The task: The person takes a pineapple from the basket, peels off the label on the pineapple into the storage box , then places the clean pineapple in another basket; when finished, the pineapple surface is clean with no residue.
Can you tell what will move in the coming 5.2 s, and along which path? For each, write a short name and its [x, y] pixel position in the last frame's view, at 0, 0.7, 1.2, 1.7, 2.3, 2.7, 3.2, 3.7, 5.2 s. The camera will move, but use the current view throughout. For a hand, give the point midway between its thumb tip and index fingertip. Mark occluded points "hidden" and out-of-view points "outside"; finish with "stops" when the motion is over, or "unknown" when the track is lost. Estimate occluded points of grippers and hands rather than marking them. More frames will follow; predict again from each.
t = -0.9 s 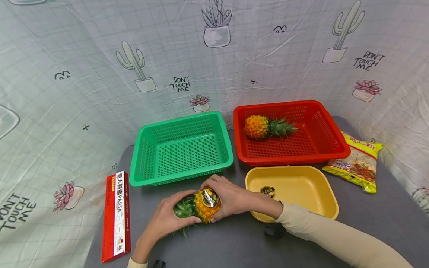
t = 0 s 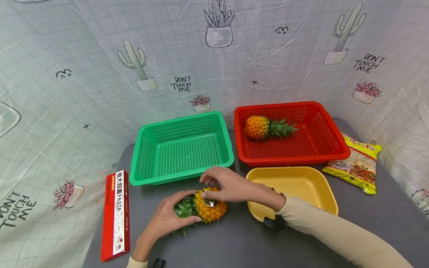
round black and gold label: [210, 199] [210, 200] [214, 197] [226, 188] [245, 192] [259, 194] [264, 204] stops
right hand: [199, 190] [203, 193] [209, 189] [223, 182] [242, 184] [255, 188] [261, 197] [260, 197] [256, 196]

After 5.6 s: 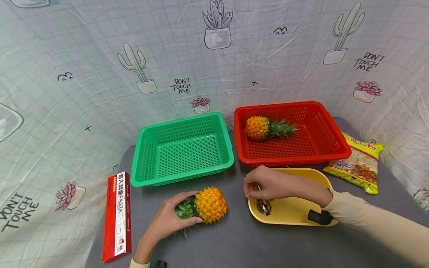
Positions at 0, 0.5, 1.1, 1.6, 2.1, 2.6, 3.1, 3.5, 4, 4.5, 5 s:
left hand: [198, 205] [198, 205] [198, 205] [198, 205] [197, 205] [198, 205] [198, 205] [198, 205] [194, 203] [153, 179] [135, 170]
right hand: [247, 197] [235, 197] [213, 200] [202, 201] [198, 204] [195, 206] [198, 206] [200, 208] stops

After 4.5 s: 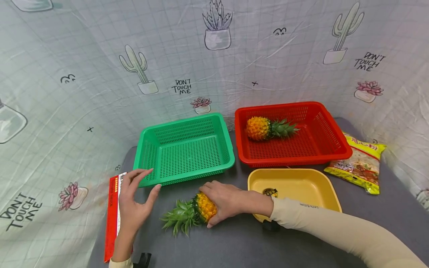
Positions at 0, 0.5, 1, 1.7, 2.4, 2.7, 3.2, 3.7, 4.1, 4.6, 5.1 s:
small pineapple: [200, 208] [200, 208] [199, 209] [200, 209] [200, 209] [200, 210] [200, 210] [201, 210] [206, 202] [218, 181] [230, 164]
left hand: [154, 180] [137, 170] [138, 170] [140, 169] stops
right hand: [201, 209] [201, 208] [201, 209] [200, 209] [201, 210] [202, 211] [203, 210] [203, 210] [208, 202] [222, 180] [234, 164]

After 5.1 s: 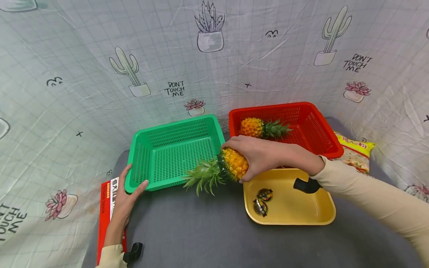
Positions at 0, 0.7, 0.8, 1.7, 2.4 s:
small pineapple: [226, 166] [243, 146] [247, 143] [264, 131] [273, 138]
right hand: [229, 165] [248, 146] [250, 144] [267, 133] [276, 139]

